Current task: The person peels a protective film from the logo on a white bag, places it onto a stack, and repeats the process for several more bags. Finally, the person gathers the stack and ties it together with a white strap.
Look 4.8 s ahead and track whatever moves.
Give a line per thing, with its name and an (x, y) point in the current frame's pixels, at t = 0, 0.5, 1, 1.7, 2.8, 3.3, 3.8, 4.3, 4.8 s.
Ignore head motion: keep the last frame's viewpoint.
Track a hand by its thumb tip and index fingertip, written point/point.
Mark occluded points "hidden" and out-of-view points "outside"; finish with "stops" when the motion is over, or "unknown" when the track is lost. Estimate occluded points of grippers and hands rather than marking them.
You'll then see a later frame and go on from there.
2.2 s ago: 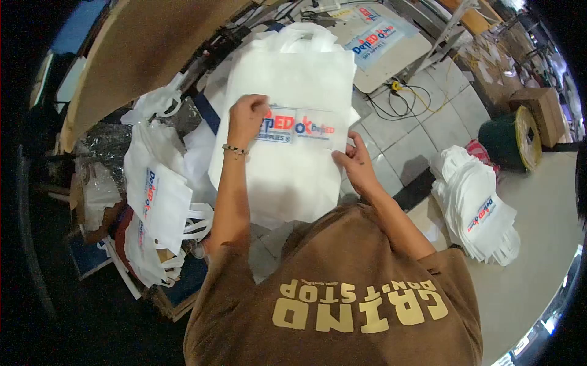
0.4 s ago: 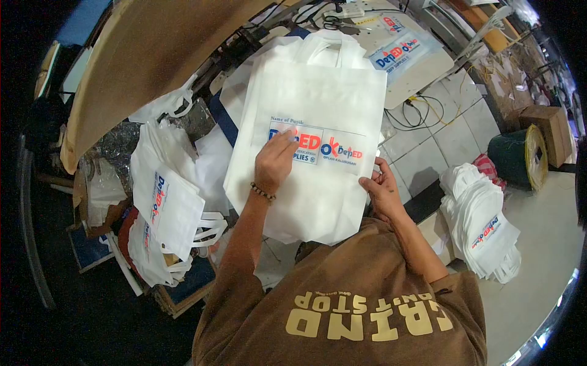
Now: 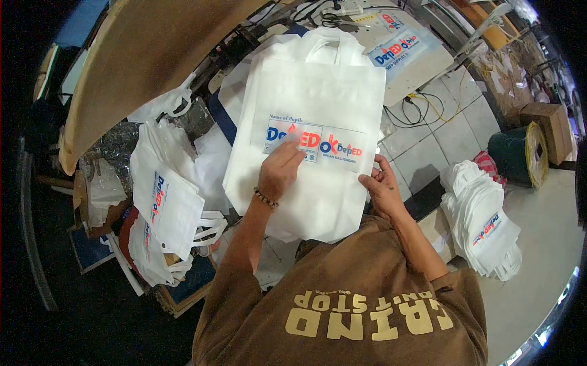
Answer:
white tote bag with logo: (312, 148) (311, 148) (312, 147) (308, 147) (231, 185) (161, 202) stops
white tote bag with logo: hidden hidden hidden hidden (265, 154) (257, 169) (297, 163) (303, 163) (305, 162)
translucent protective film: hidden hidden hidden hidden hidden (256, 165) (256, 165) (306, 152) (309, 152)
left hand: (297, 155)/(300, 152) (303, 166)/(309, 161) (292, 154)/(295, 143) (270, 124)/(247, 109) (189, 189)/(184, 186) (127, 213)/(117, 220) (272, 156)/(254, 126) (271, 156)/(260, 132) (270, 152)/(267, 150)
right hand: (360, 176)/(365, 156) (361, 176)/(365, 155) (360, 176)/(365, 156) (355, 143)/(365, 131) (247, 193)/(236, 179) (291, 155)/(298, 110) (356, 136)/(380, 105) (360, 159)/(360, 146) (361, 162)/(362, 150)

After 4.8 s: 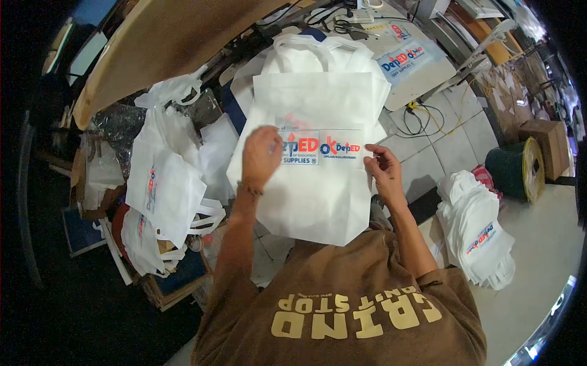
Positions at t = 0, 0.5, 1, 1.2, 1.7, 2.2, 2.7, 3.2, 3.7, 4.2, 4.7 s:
white tote bag with logo: (314, 153) (309, 153) (311, 152) (325, 157) (501, 214) (482, 236) stops
white tote bag with logo: hidden hidden hidden hidden (311, 138) (311, 138) (311, 138) (315, 144) (318, 145) stops
translucent protective film: (317, 145) (327, 158) (366, 233) (340, 259) (260, 260) hidden hidden hidden hidden hidden hidden
left hand: (279, 142)/(277, 139) (321, 198)/(320, 196) (323, 248)/(325, 246) (300, 246)/(301, 242) (273, 250)/(274, 248) (293, 249)/(293, 248) (305, 215)/(300, 214) (295, 151)/(264, 122) (287, 136)/(279, 109) (283, 122)/(280, 111) (292, 137)/(296, 134)
right hand: (366, 158)/(367, 146) (366, 158)/(366, 145) (372, 144)/(369, 134) (362, 132)/(363, 113) (501, 243)/(509, 248) (470, 247)/(473, 260) (471, 217)/(471, 221) (349, 169)/(364, 159) (365, 172)/(373, 174) stops

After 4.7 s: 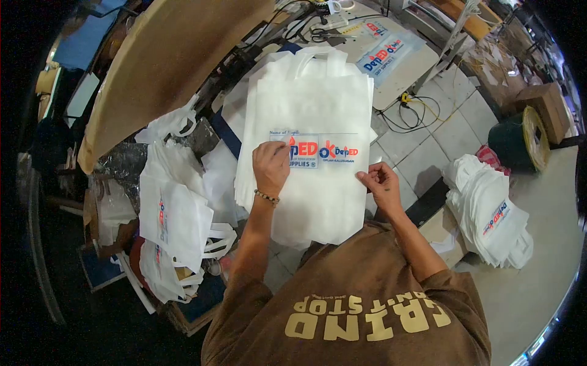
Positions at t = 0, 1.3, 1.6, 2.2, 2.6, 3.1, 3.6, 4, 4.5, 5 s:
white tote bag with logo: (312, 156) (311, 157) (311, 156) (312, 156) (312, 154) (312, 153) (313, 153) (313, 153) (313, 151) (353, 152)
translucent protective film: (316, 151) (320, 153) (329, 159) (330, 161) (317, 153) (320, 153) (327, 146) (327, 143) (319, 129) (267, 240)
left hand: (285, 150)/(288, 146) (317, 180)/(319, 179) (329, 192)/(331, 191) (329, 191)/(331, 188) (349, 175)/(349, 161) (342, 155)/(341, 153) (330, 128)/(329, 128) (328, 125)/(326, 124) (310, 108)/(310, 107) (261, 189)/(263, 185)
right hand: (359, 172)/(367, 171) (361, 172)/(366, 171) (361, 172)/(367, 170) (366, 169)/(366, 171) (366, 169)/(368, 166) (365, 176)/(362, 167) (359, 180)/(360, 166) (360, 182)/(361, 167) (359, 178)/(362, 165) (392, 150)/(392, 133)

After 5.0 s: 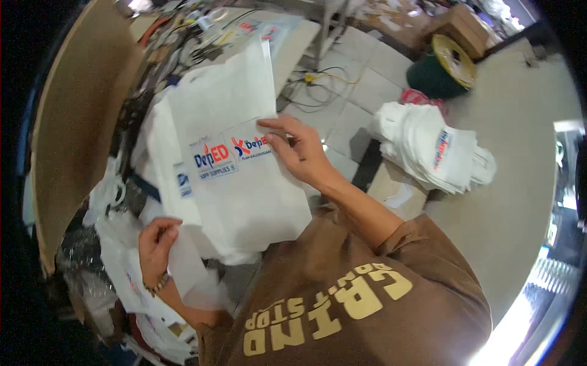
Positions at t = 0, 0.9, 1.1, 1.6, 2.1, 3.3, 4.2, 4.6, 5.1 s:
white tote bag with logo: (235, 157) (440, 148) (443, 145) (441, 145) (442, 144) (438, 143) (432, 151) stops
white tote bag with logo: (172, 181) (172, 181) (172, 181) (172, 181) (172, 181) (172, 181) (213, 172) stops
translucent protective film: (191, 270) (345, 210) (354, 202) (357, 199) (358, 199) hidden hidden hidden hidden
left hand: (173, 227)/(175, 222) (346, 173)/(331, 171) (354, 166)/(343, 165) (356, 164)/(347, 163) (356, 166)/(350, 164) (334, 149)/(332, 138) (246, 188)/(234, 168) (247, 173)/(241, 161) (215, 154)/(215, 156)
right hand: (268, 138)/(263, 122) (428, 166)/(439, 172) (432, 165)/(438, 164) (435, 158)/(439, 157) (435, 156)/(439, 152) (429, 154)/(435, 147) (258, 186)/(255, 169) (261, 164)/(261, 158) (256, 178)/(254, 163)

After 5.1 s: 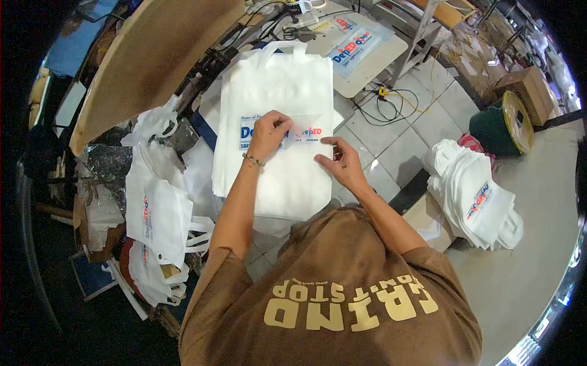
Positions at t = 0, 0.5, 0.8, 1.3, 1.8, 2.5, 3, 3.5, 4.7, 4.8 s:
white tote bag with logo: (279, 135) (281, 134) (279, 137) (282, 137) (223, 170) (157, 215) stops
white tote bag with logo: hidden hidden hidden hidden (273, 142) (256, 144) (253, 135) (259, 129) (270, 131) (269, 131)
left hand: (290, 120)/(288, 123) (275, 117)/(275, 113) (250, 130)/(241, 110) (243, 131)/(226, 121) (177, 180)/(176, 188) (237, 146)/(227, 132) (249, 137)/(241, 116) (251, 141)/(245, 116) (265, 159)/(265, 160) (268, 164)/(268, 165)
right hand: (321, 156)/(323, 141) (324, 152)/(328, 139) (323, 154)/(326, 141) (320, 147)/(332, 126) (323, 143)/(335, 124) (321, 149)/(333, 117) (323, 148)/(335, 120) (325, 149)/(334, 124) (325, 148)/(333, 129) (324, 148)/(332, 128)

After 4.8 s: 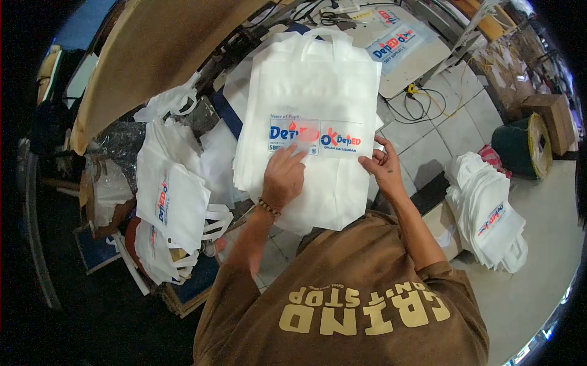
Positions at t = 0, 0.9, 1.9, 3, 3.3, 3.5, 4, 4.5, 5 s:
white tote bag with logo: (313, 143) (314, 144) (495, 166) (494, 221) (489, 219) stops
white tote bag with logo: hidden hidden (315, 138) (315, 138) (305, 138) stops
translucent protective film: (321, 138) (339, 166) (373, 259) hidden hidden hidden hidden hidden hidden
left hand: (299, 165)/(299, 167) (322, 205)/(325, 203) (329, 248)/(320, 241) (287, 253)/(281, 250) (272, 139)/(261, 120) (271, 133)/(259, 97) (273, 137)/(268, 107) (276, 143)/(275, 109) (275, 140)/(272, 103)
right hand: (361, 157)/(371, 135) (362, 157)/(371, 136) (516, 194)/(516, 204) (473, 214)/(471, 221) (375, 174)/(379, 167) (340, 176)/(352, 165) (349, 174)/(358, 174) (349, 170)/(354, 169) (350, 159)/(352, 150)

